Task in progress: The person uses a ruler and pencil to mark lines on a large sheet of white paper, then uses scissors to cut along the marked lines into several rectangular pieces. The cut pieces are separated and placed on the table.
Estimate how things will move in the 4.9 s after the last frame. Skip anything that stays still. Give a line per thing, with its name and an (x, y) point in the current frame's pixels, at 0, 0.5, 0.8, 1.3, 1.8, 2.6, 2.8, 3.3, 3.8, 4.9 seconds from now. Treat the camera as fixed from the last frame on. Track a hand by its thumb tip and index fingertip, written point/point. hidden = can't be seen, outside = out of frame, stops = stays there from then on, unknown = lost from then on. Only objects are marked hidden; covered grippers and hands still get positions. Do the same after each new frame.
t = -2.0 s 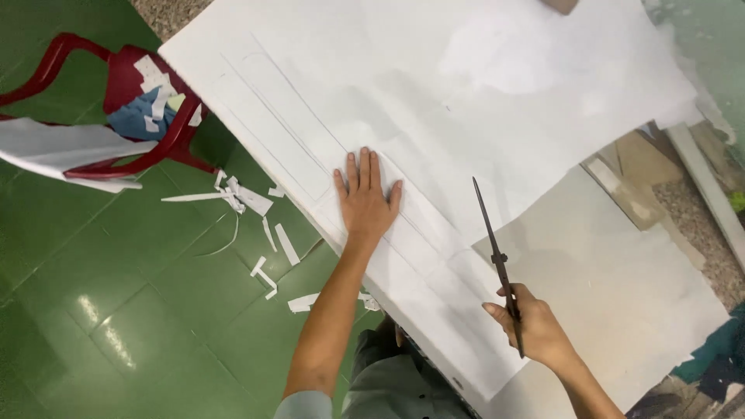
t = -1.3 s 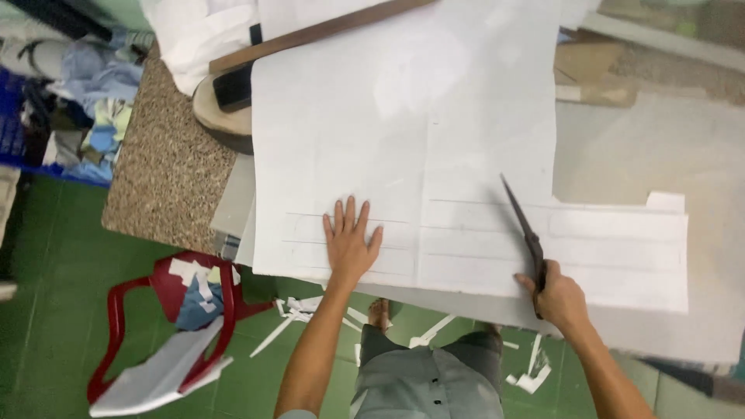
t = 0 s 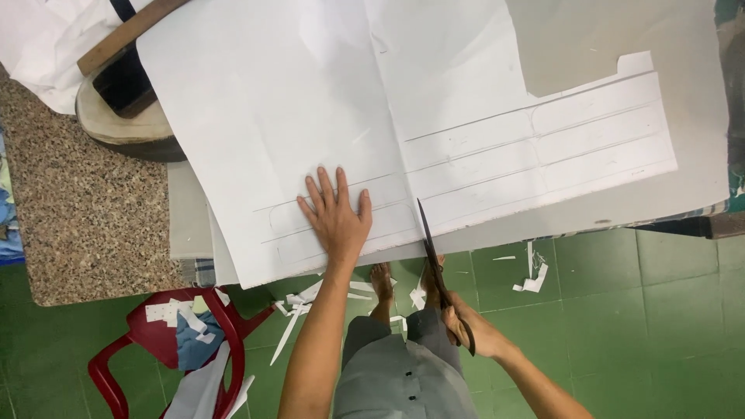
large black scissors: (436, 270) (439, 271) (428, 242) (423, 217) (471, 244) (563, 144) (597, 150) (564, 141) (548, 163) (456, 177)
left hand: (364, 192)/(339, 168) (365, 193)/(339, 168) (365, 193)/(339, 171) (366, 193)/(340, 171) (367, 193)/(340, 168) (371, 187)/(347, 165) (380, 181)/(353, 160) (371, 184)/(349, 167) (352, 212)/(316, 202) (364, 216)/(333, 219)
right hand: (444, 310)/(436, 316) (442, 309)/(436, 312) (424, 268)/(421, 288) (427, 240)/(416, 256) (469, 285)/(477, 292) (591, 172)/(594, 183) (621, 171)/(601, 193) (568, 163)/(555, 193) (584, 190)/(577, 191) (494, 181)/(490, 188)

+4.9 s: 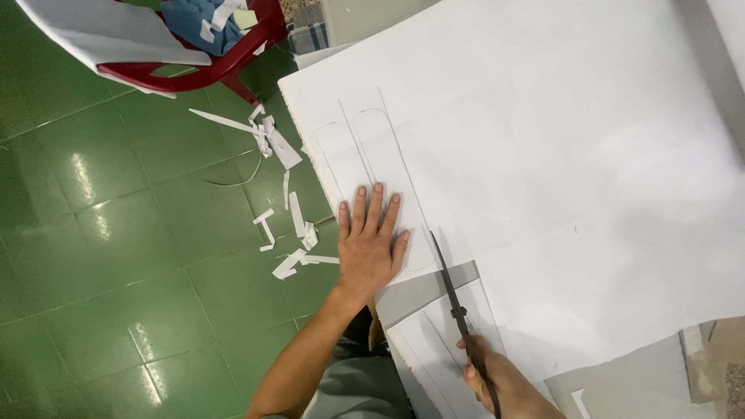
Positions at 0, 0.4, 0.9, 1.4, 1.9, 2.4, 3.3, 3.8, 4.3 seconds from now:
large black scissors: (460, 317) (459, 310) (460, 308) (464, 312) (450, 279) (449, 274) (439, 242) (435, 233) (438, 236)
left hand: (408, 231)/(397, 195) (409, 230)/(398, 194) (409, 228)/(399, 194) (408, 229)/(398, 192) (396, 176)/(387, 138) (398, 169)/(389, 129) (387, 156)/(379, 122) (383, 140)/(382, 105) (383, 140)/(379, 102)
right hand: (467, 365)/(454, 356) (463, 353)/(456, 348) (462, 348)/(457, 348) (472, 355)/(460, 356) (453, 319)/(446, 318) (453, 310)/(447, 312) (442, 280)/(436, 287) (434, 268)/(430, 259) (437, 271)/(437, 287)

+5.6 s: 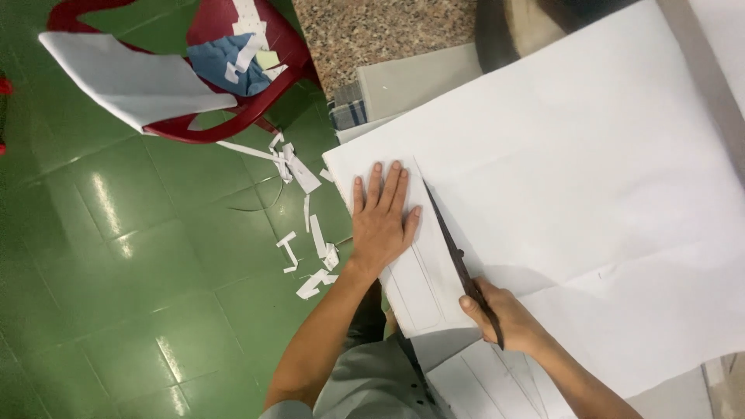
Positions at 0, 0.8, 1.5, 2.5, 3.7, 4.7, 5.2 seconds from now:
large black scissors: (459, 260) outside (356, 370) (399, 326) outside outside outside
large white paper sheet: (582, 209) (582, 209) (582, 209) (582, 209) (582, 209) (591, 178) (593, 180)
short lined paper rectangle: hidden hidden hidden (487, 316) (501, 346) (491, 330) (535, 405)
left hand: (418, 206)/(405, 170) (425, 230)/(453, 230) (426, 235)/(451, 217) (425, 228)/(448, 207) (489, 337)/(513, 320) (456, 200)/(442, 151) (470, 321)/(494, 297)
right hand: (458, 297)/(467, 308) (436, 394)/(474, 390) (303, 368)/(307, 358) (343, 317)/(332, 304) outside (589, 332)/(618, 357) (601, 305)/(607, 314)

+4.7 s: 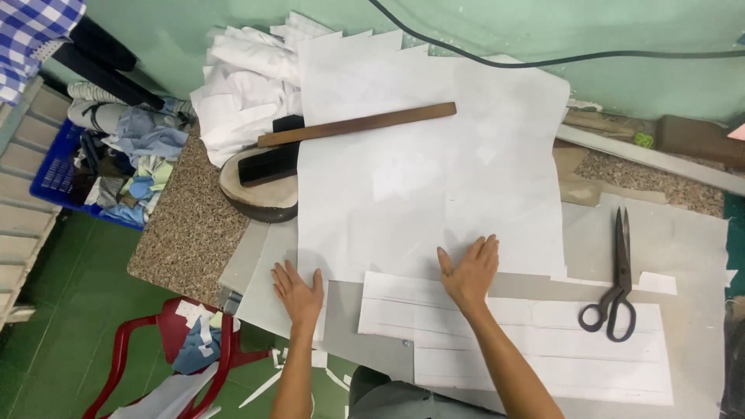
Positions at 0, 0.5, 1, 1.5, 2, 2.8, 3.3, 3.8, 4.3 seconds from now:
large white paper sheet: (428, 169) (424, 167) (480, 184) (573, 339) (575, 358) (526, 271) (444, 380) (425, 296) (402, 325)
short lined paper rectangle: (407, 307) (425, 317) (459, 333) stops
left hand: (318, 272)/(287, 262) (384, 316)/(382, 290) (385, 328)/(391, 304) (377, 218)/(381, 215) (484, 245)/(468, 236) (276, 131)/(302, 82) (227, 189)/(236, 200) (421, 340)/(423, 306) (413, 337)/(408, 312)
right hand: (439, 249)/(481, 239) (443, 228)/(459, 226) (556, 183)/(562, 188) (694, 386)/(675, 368) (677, 402)/(670, 388) outside (676, 349)/(681, 330) (536, 251)/(538, 248) (509, 417)/(514, 415)

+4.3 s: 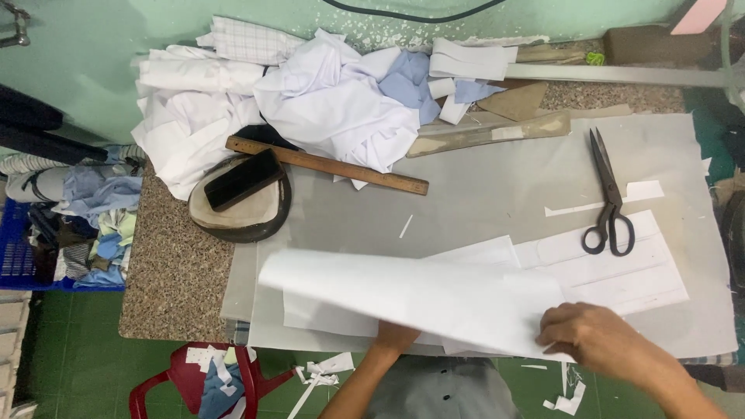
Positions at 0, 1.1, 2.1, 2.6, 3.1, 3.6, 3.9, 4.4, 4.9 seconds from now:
large black scissors: (610, 198) (610, 198) (610, 198) (623, 204) (622, 205) (624, 254) (624, 281) (557, 280) (587, 304)
large white paper sheet: (413, 297) (415, 291) (237, 109) (257, 139) stops
long lined paper rectangle: (582, 274) (582, 274) (582, 274) (582, 274) (582, 274) (582, 274) (556, 300) (452, 269) (458, 276)
short lined paper rectangle: (477, 256) (477, 256) (477, 256) (483, 288) (463, 282) (395, 239) (390, 232) stops
left hand: (427, 309)/(415, 287) (347, 356)/(276, 319) (238, 162)/(237, 132) (430, 288)/(428, 265) (459, 307)/(438, 279) (458, 269)/(449, 243) (482, 326)/(487, 294) (407, 298)/(413, 271) (477, 305)/(468, 273)
right hand: (539, 353)/(543, 350) (451, 275)/(463, 272) (475, 325)/(498, 309) (602, 250)/(616, 233) (597, 232)/(621, 216) (580, 292)/(607, 280) (575, 314)/(603, 306) (532, 310)/(528, 305) (549, 335)/(544, 343)

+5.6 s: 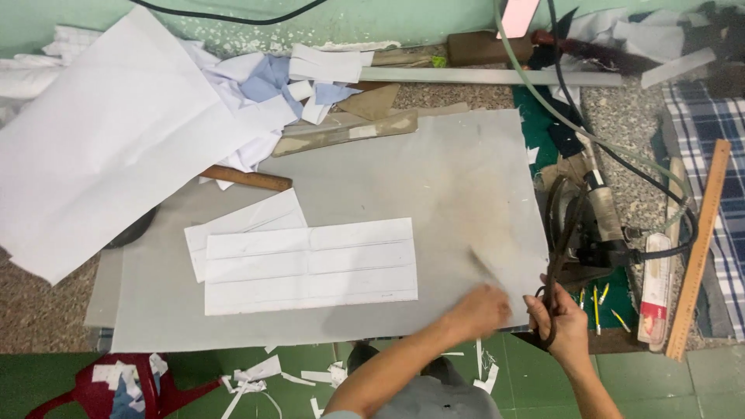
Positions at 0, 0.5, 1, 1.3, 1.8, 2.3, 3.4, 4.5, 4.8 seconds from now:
large black scissors: (559, 262) (440, 306) (379, 386) (369, 378) (402, 355) (436, 292) (472, 327) (435, 326) (438, 325)
long lined paper rectangle: (311, 265) (315, 263) (358, 268) (361, 271) (373, 269) (369, 268) (322, 255) stops
short lined paper rectangle: (244, 223) (244, 223) (244, 223) (244, 223) (182, 231) (176, 238) hidden hidden hidden
thin paper scrap with tab: (484, 265) (520, 355) hidden hidden hidden hidden hidden hidden hidden
left hand: (509, 312)/(510, 319) (298, 270)/(288, 244) (342, 282)/(342, 257) (343, 283)/(342, 258) (194, 254)/(187, 240) (359, 290)/(330, 270) (380, 303)/(351, 293) stops
right hand: (528, 298)/(536, 281) (444, 352)/(438, 333) outside outside (412, 402)/(420, 401) (448, 333)/(451, 316) (517, 343)/(504, 333) (465, 350)/(466, 347) (467, 351)/(470, 346)

